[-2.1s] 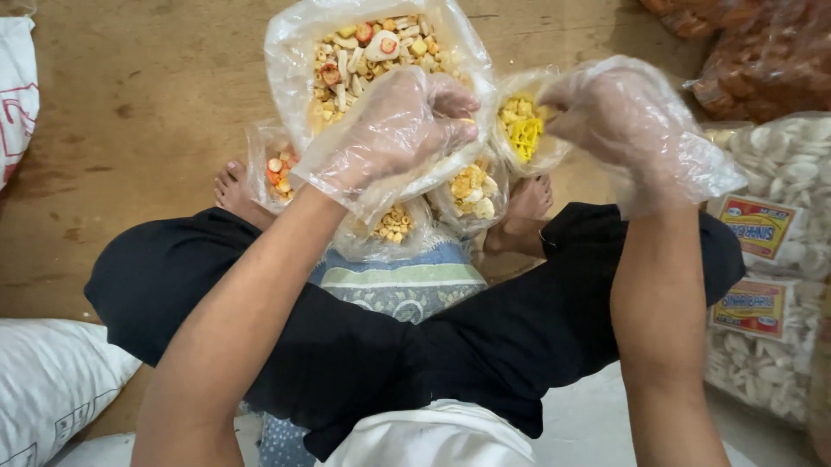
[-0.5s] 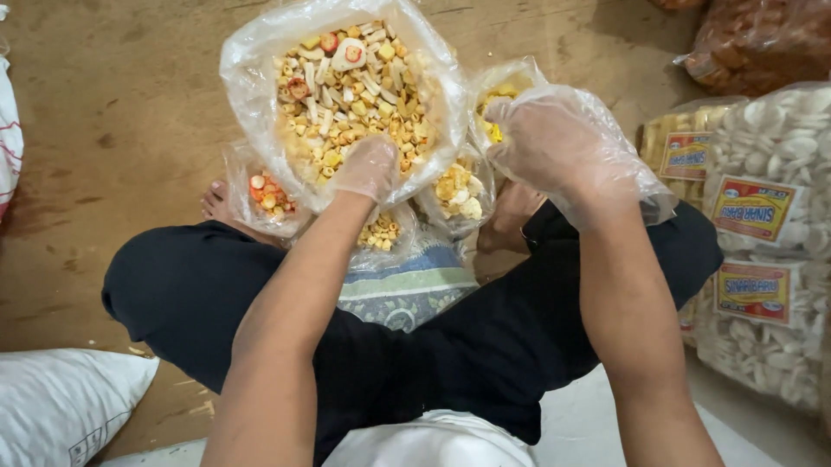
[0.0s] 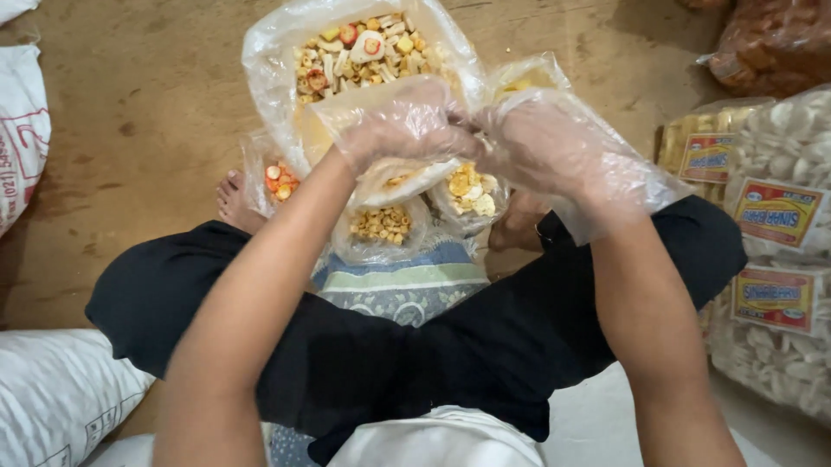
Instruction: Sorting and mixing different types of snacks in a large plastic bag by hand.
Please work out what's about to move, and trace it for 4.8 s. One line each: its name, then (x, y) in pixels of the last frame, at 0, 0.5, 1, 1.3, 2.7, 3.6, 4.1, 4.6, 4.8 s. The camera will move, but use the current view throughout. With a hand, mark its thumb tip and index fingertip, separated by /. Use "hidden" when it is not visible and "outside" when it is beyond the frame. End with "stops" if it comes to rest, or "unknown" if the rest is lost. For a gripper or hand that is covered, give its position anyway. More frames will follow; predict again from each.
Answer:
small yellow snack piece: hidden hidden hidden hidden hidden (397, 155) (405, 188) hidden hidden
left hand: (425, 124)/(483, 152) (452, 147)/(409, 164) (381, 130)/(359, 143) (348, 127)/(353, 145) (358, 167)/(357, 173) (366, 111)/(378, 115) (369, 127)/(378, 109) (392, 136)/(400, 142) (398, 149)/(410, 141)
right hand: (475, 168)/(495, 149) (453, 156)/(486, 157) (552, 103)/(595, 103) (534, 117)/(539, 92) (484, 160)/(502, 168) (403, 166)/(361, 124) (410, 191)/(403, 193) (382, 158)/(369, 145) (388, 151)/(376, 122)

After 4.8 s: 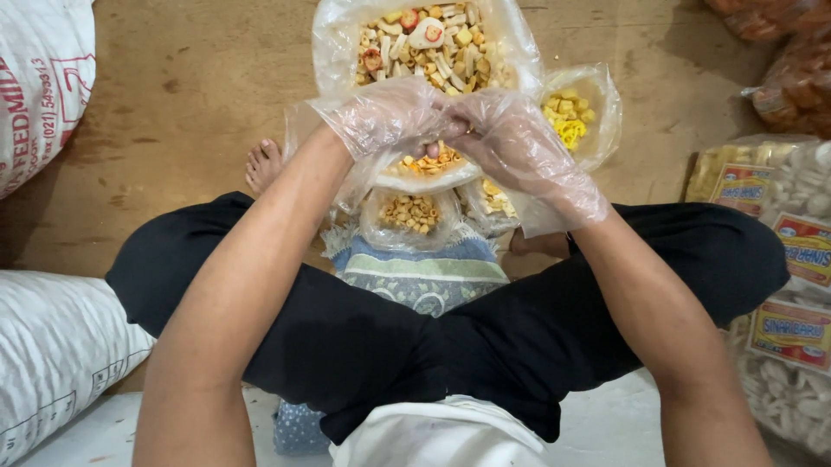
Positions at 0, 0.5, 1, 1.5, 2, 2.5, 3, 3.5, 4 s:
left hand: (457, 135)/(467, 129) (453, 92)/(462, 92) (462, 89)/(458, 102) (411, 105)/(406, 122) (401, 111)/(399, 123) (398, 127)/(397, 129) (393, 142)/(392, 151) (404, 154)/(399, 164) (404, 156)/(400, 166)
right hand: (450, 134)/(441, 104) (447, 188)/(454, 178) (453, 122)/(443, 124) (601, 120)/(581, 131) (460, 143)/(444, 145) (460, 152)/(467, 156) (461, 144)/(462, 145) (450, 147)/(460, 134) (441, 145)/(448, 136)

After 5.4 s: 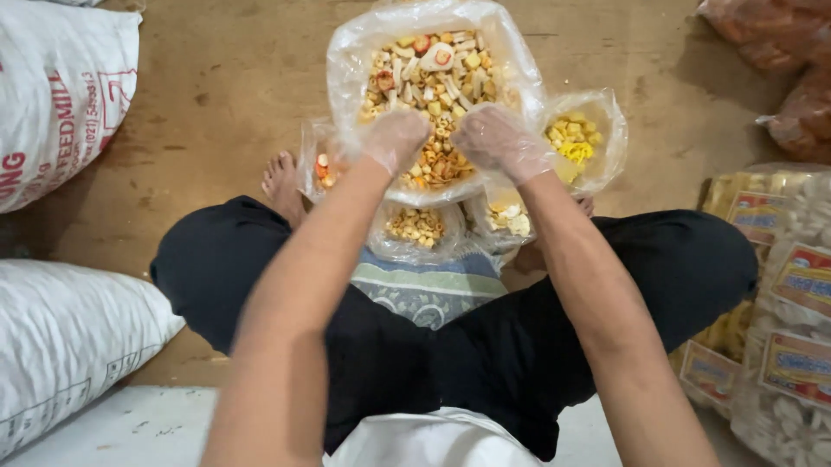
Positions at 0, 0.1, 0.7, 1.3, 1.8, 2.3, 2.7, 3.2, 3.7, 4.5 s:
left hand: (413, 143)/(414, 143) (420, 129)/(422, 132) (386, 139)/(401, 141) (418, 130)/(428, 137) (425, 93)/(439, 106) (429, 111)/(451, 108) (394, 97)/(435, 100) (406, 101)/(417, 120) (428, 132)/(427, 135) (424, 134)/(402, 149)
right hand: (464, 150)/(478, 153) (464, 144)/(479, 151) (455, 145)/(480, 164) (424, 212)/(436, 205) (460, 101)/(444, 142) (467, 117)/(463, 134) (456, 138)/(451, 148) (421, 233)/(447, 237) (413, 163)/(431, 154) (420, 164)/(427, 160)

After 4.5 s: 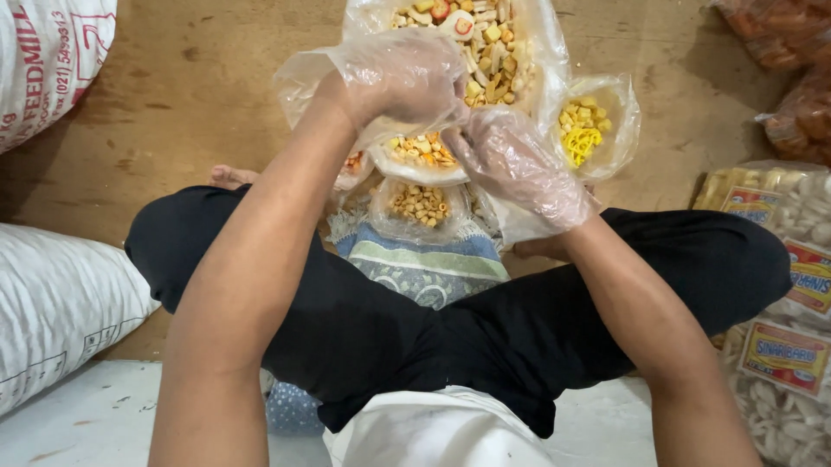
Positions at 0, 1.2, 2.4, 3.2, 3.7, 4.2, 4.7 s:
left hand: (454, 108)/(434, 122) (353, 115)/(352, 118) (443, 117)/(445, 111) (472, 81)/(458, 99) (448, 101)/(438, 96) (437, 81)/(438, 98) (462, 56)/(464, 55)
right hand: (446, 140)/(452, 136) (500, 185)/(502, 188) (461, 129)/(463, 135) (477, 86)/(472, 84) (458, 127)/(470, 148) (450, 133)/(457, 146) (483, 72)/(488, 64)

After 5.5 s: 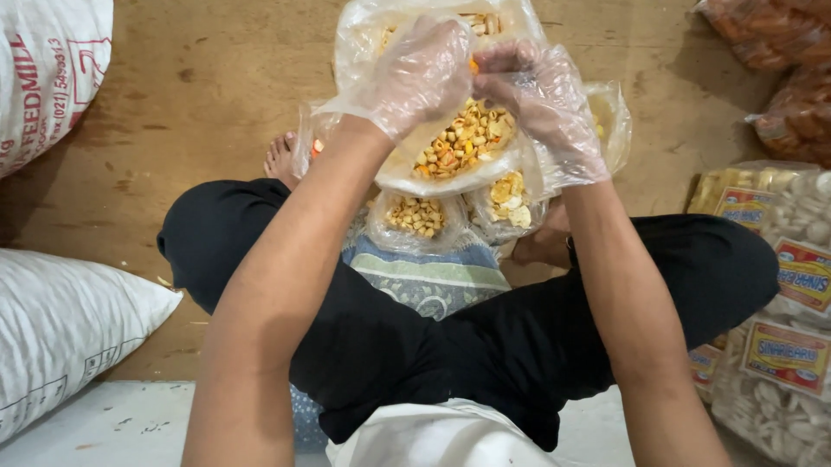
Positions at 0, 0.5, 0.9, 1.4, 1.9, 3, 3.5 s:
left hand: (474, 69)/(456, 21) (389, 121)/(387, 140) (354, 131)/(347, 141) (388, 117)/(398, 136) (359, 137)/(357, 144) (393, 121)/(403, 138) (367, 123)/(362, 133)
right hand: (474, 80)/(476, 62) (461, 153)/(455, 159) (457, 158)/(464, 161) (437, 131)/(445, 144) (440, 142)/(443, 157) (432, 111)/(435, 126) (480, 143)/(464, 165)

